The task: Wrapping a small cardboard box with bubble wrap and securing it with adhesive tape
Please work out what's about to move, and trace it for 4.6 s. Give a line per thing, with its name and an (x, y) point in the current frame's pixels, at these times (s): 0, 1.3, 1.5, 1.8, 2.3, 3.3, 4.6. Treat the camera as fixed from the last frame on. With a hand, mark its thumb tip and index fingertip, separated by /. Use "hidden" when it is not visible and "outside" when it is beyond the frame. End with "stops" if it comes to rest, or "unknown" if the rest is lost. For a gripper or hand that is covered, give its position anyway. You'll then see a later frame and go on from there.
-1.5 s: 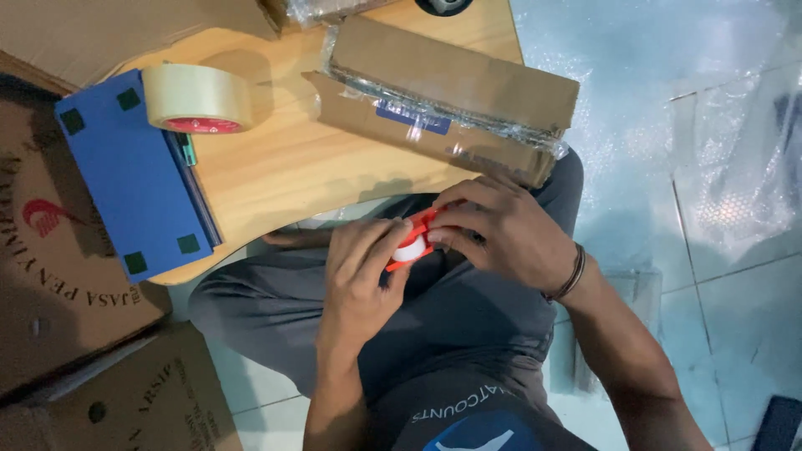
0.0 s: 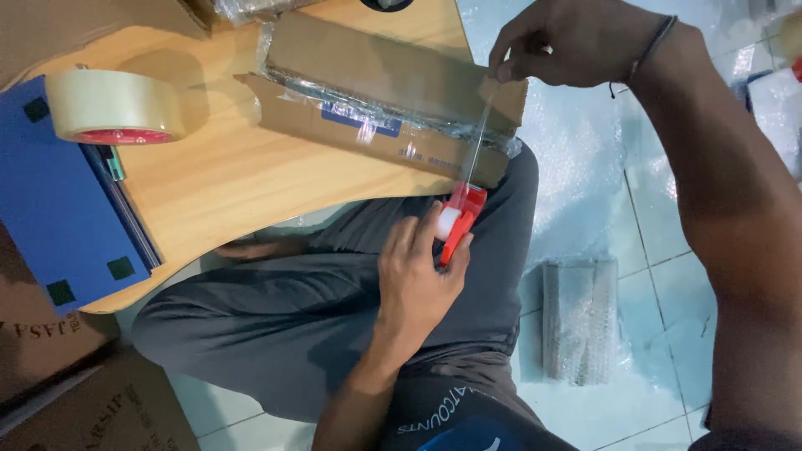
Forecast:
red tape dispenser: (459, 222) (453, 230) (451, 228) (443, 230) (218, 194) (226, 180) (226, 180)
small flat cardboard box with blue label: (386, 100) (367, 107) (367, 107) (366, 109) (380, 105) (409, 111) (398, 120)
left hand: (464, 240)/(439, 204) (459, 242)/(436, 220) (456, 242)/(430, 227) (452, 246)/(419, 232) (253, 206)/(167, 212) (471, 205)/(477, 199) (481, 190)/(496, 165)
right hand: (514, 67)/(501, 65) (452, 145)/(467, 72) (452, 146)/(467, 72) (448, 151)/(466, 75) (465, 141)/(471, 69) (475, 204)/(486, 122) (471, 194)/(482, 130)

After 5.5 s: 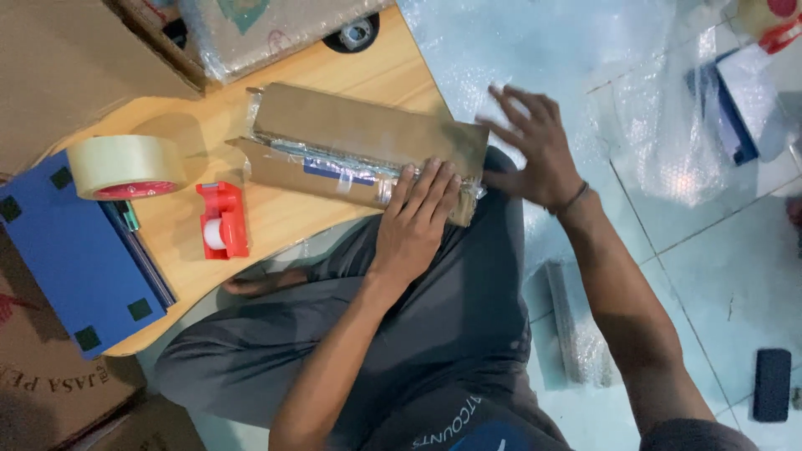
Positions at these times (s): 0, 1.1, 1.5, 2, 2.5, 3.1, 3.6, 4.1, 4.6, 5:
small flat cardboard box with blue label: (363, 153) (366, 149) (361, 149) (340, 147) (351, 143) (342, 146) (356, 142) (362, 144) (356, 146) (352, 144)
left hand: (445, 197)/(465, 172) (452, 192)/(463, 164) (449, 195)/(449, 169) (340, 193)/(284, 162) (321, 192)/(282, 158) (258, 155)/(257, 155) (271, 154)/(263, 147) (274, 160)/(263, 146) (267, 150)/(255, 144) (270, 154)/(249, 158)
right hand: (471, 165)/(469, 115) (469, 142)/(464, 129) (472, 127)/(447, 111) (423, 136)/(380, 119) (294, 191)/(272, 134) (291, 169)/(276, 112) (296, 168)/(285, 141) (294, 168)/(291, 144) (293, 160)/(287, 133) (295, 160)/(295, 133)

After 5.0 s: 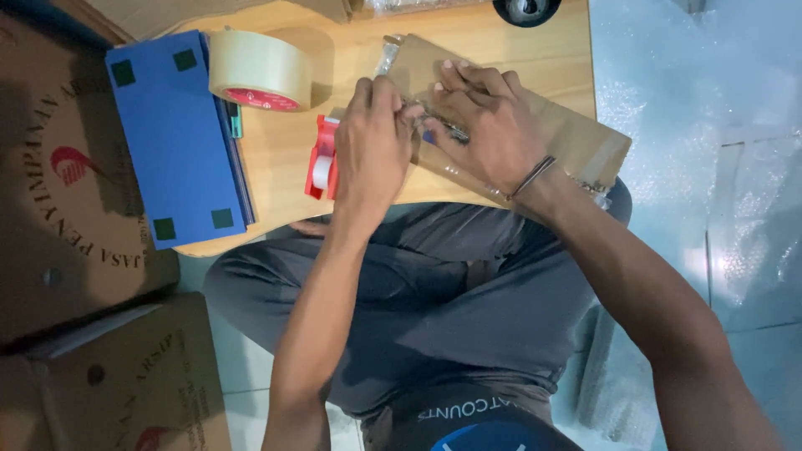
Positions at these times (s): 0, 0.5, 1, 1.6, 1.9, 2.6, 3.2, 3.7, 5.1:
small flat cardboard box with blue label: (497, 129) (502, 131) (507, 129) (507, 131) (506, 128) (500, 128) (511, 153) (503, 165) (504, 172)
sheet of bubble wrap: (658, 113) (658, 113) (658, 113) (658, 113) (658, 113) (658, 113) (658, 113) (658, 113) (676, 181)
left hand: (413, 109)/(395, 106) (410, 115)/(425, 82) (420, 124)/(414, 101) (421, 99)/(414, 101) (409, 94)/(408, 64) (426, 122)/(409, 114) (441, 168)/(428, 155) (461, 307)/(454, 289) (638, 277)/(652, 240)
right hand: (430, 124)/(439, 97) (421, 143)/(439, 87) (428, 137)/(440, 91) (441, 115)/(452, 63) (449, 103)/(450, 63) (458, 92)/(456, 65) (605, 61)/(605, 36) (549, 230)/(567, 155) (708, 281)/(720, 284)

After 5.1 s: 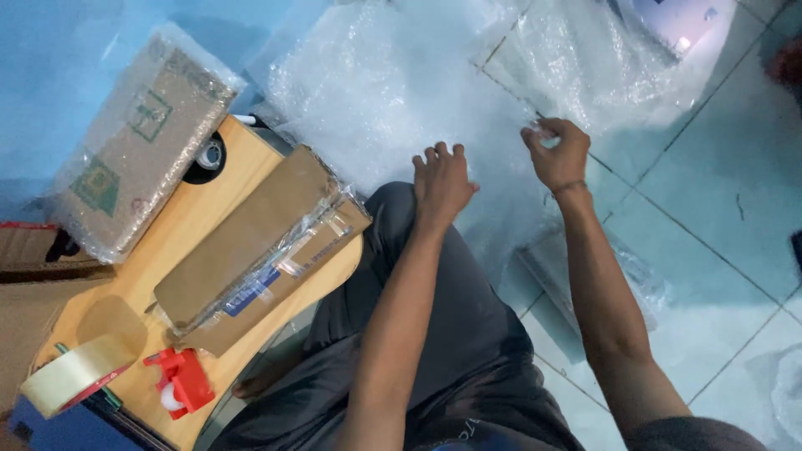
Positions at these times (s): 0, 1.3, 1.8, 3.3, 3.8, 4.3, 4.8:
sheet of bubble wrap: (401, 113) (330, 148) (352, 149) (84, 332) (244, 314) (171, 227) (200, 251)
left hand: (473, 185)/(454, 151) (228, 271)/(255, 287) (228, 292)/(146, 276) outside outside (185, 379)/(185, 367) (257, 378)/(216, 335)
right hand: (529, 131)/(541, 122) (438, 202)/(408, 127) (438, 231)/(427, 195) (302, 275)/(285, 250) (224, 128)/(196, 91) (175, 35)/(199, 51) (129, 110)/(97, 67)

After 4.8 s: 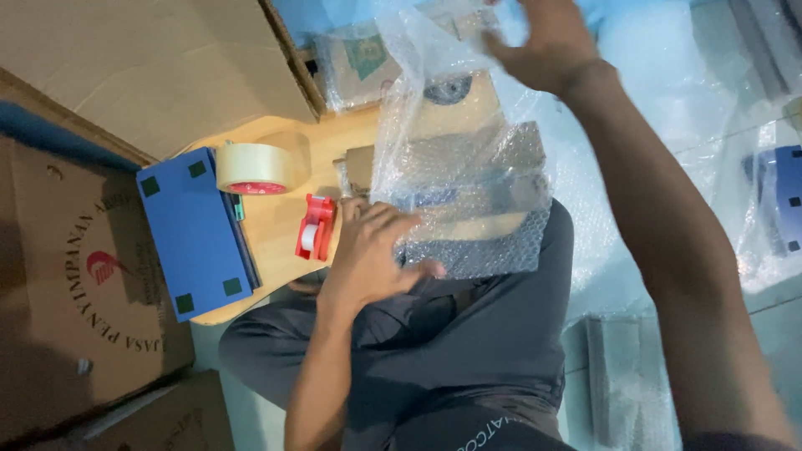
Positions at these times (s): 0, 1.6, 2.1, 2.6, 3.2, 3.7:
sheet of bubble wrap: (457, 157) (449, 145) (448, 157) (462, 162) (512, 153) (536, 143)
left hand: (450, 272)/(423, 220) (432, 229)/(395, 198) (408, 232)/(376, 216) (403, 243)/(391, 226) (399, 185)/(394, 128) (415, 260)/(424, 152)

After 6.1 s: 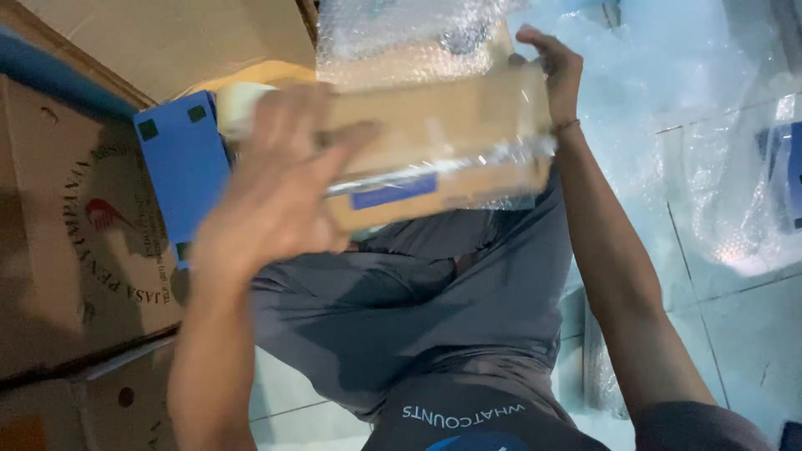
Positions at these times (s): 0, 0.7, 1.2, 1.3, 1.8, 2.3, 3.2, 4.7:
small flat cardboard box with blue label: (414, 144) (447, 140) (448, 144) (448, 142) (443, 138) (444, 137) (443, 132) (435, 127)
left hand: (337, 241)/(371, 126) (382, 198)/(423, 116) (393, 205)/(421, 119) (391, 207)/(415, 121) (416, 201)/(426, 165) (411, 192)/(422, 165) (407, 186)/(404, 177) (335, 195)/(288, 169)
right hand: (511, 66)/(520, 39) (496, 200)/(517, 110) (478, 219)/(465, 146) (489, 217)/(465, 153) (469, 200)/(462, 146) (463, 193)/(464, 141) (476, 197)/(465, 149) (447, 157)/(466, 154)

